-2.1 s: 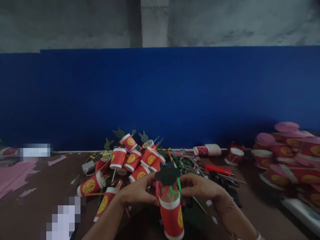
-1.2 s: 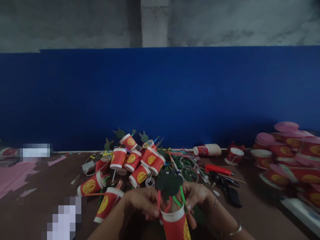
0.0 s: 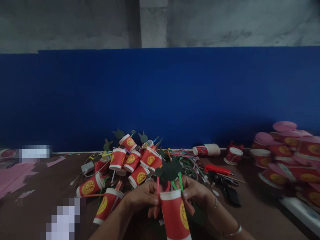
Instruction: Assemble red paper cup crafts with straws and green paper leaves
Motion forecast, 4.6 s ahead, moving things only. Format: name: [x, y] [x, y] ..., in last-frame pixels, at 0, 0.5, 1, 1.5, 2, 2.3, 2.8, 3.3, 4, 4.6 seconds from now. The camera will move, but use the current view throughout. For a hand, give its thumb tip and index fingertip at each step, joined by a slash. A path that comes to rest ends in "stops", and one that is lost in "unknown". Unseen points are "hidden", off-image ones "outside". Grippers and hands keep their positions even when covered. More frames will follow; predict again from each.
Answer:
red paper cup craft with red and green straws and dark green cutouts: [174, 209] [171, 211] [172, 209] [163, 206] [162, 197] [161, 199] [163, 207] [164, 209] [160, 204] [166, 209]
left hand: [158, 199]/[160, 203] [160, 203]/[157, 201] [160, 202]/[162, 199] [167, 178]/[171, 174] [163, 172]/[161, 173] [163, 172]/[162, 172] [161, 171]/[161, 173] [161, 171]/[161, 174] [165, 174]/[163, 179] [160, 171]/[162, 174]
right hand: [183, 194]/[183, 203] [181, 201]/[182, 208] [179, 198]/[181, 204] [173, 200]/[178, 205] [170, 170]/[172, 171] [170, 171]/[172, 173] [170, 176]/[168, 177] [170, 176]/[170, 178] [165, 173]/[164, 175] [167, 172]/[166, 173]

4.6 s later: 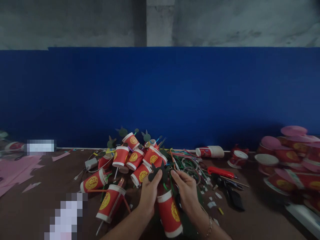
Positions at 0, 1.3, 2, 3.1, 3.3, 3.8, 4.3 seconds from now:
red paper cup craft with red and green straws and dark green cutouts: [169, 209] [161, 196] [175, 180] [165, 182] [169, 181] [168, 178] [161, 177]
left hand: [163, 171]/[165, 174] [157, 169]/[153, 166] [160, 170]/[155, 157] [161, 167]/[164, 165] [161, 167]/[159, 162] [152, 161]/[155, 161] [154, 157]/[155, 157]
right hand: [171, 172]/[169, 173] [170, 172]/[164, 166] [186, 160]/[186, 160] [174, 166]/[171, 165] [179, 163]/[175, 161] [179, 163]/[176, 160] [169, 158]/[164, 160]

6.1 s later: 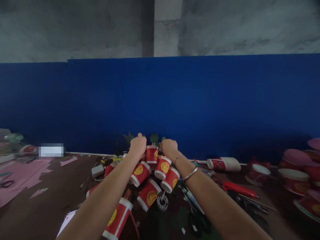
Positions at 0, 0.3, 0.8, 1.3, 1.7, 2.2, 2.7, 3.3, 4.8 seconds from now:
red paper cup craft with red and green straws and dark green cutouts: [152, 153] [152, 153] [152, 154] [152, 154] [152, 154] [152, 144] [155, 150] [158, 150] [163, 158]
right hand: [160, 144]/[162, 146] [160, 147]/[161, 145] [176, 156]/[177, 165] [189, 171]/[185, 173] [164, 152]/[162, 152] [164, 143]/[162, 142] [165, 149]/[162, 148] [171, 150]/[167, 149] [175, 140]/[174, 146]

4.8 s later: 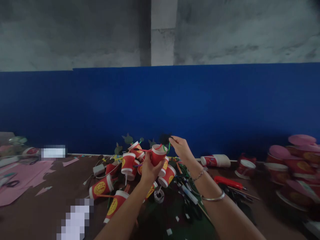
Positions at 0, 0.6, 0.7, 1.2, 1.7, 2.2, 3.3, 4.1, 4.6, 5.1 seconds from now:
red paper cup craft with red and green straws and dark green cutouts: [158, 154] [160, 156] [161, 156] [161, 160] [159, 152] [152, 149] [150, 146] stops
left hand: [163, 159]/[156, 153] [153, 144]/[152, 140] [153, 142]/[155, 138] [158, 141]/[159, 144] [154, 135]/[155, 138] [149, 131]/[150, 130] [147, 135]/[147, 132] [146, 135]/[148, 134] [146, 135]/[147, 135] [145, 136]/[146, 133]
right hand: [169, 138]/[168, 144] [168, 140]/[166, 141] [168, 140]/[165, 140] [167, 141]/[166, 143] [164, 135]/[161, 130] [158, 131]/[157, 127] [157, 134]/[155, 133] [155, 136]/[153, 136] [153, 135]/[152, 137] [153, 135]/[151, 135]

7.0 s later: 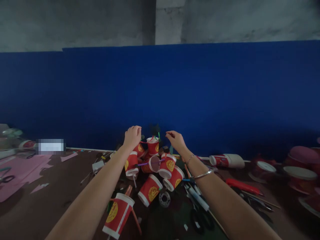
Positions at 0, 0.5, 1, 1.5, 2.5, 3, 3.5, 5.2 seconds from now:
red paper cup craft with red and green straws and dark green cutouts: [153, 145] [153, 145] [154, 140] [165, 165] [171, 159] [171, 157] [169, 161] hidden
left hand: [139, 129]/[142, 129] [139, 138]/[140, 136] [142, 135]/[146, 134] [160, 152]/[163, 148] [164, 189]/[173, 185] [165, 187]/[174, 182] [167, 190]/[175, 186] [131, 148]/[126, 140]
right hand: [167, 135]/[164, 134] [179, 140]/[175, 140] [160, 131]/[159, 132] [178, 152]/[175, 149] [193, 186]/[183, 178] [191, 190]/[181, 178] [192, 191]/[179, 181] unknown

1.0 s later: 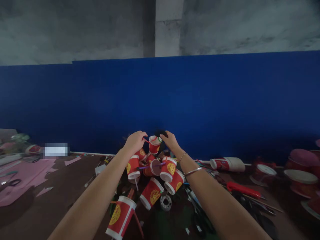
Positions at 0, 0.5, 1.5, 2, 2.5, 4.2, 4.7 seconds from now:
red paper cup craft with red and green straws and dark green cutouts: [155, 144] [166, 167] [171, 161] [171, 160] [169, 163] hidden [157, 143]
left hand: [144, 138]/[147, 138] [160, 154]/[163, 150] [164, 189]/[173, 185] [166, 187]/[173, 182] [167, 189]/[175, 186] [133, 151]/[129, 143] [132, 150]/[128, 145]
right hand: [160, 135]/[160, 136] [177, 154]/[174, 151] [192, 187]/[182, 178] [190, 190]/[180, 179] [191, 191]/[178, 181] unknown

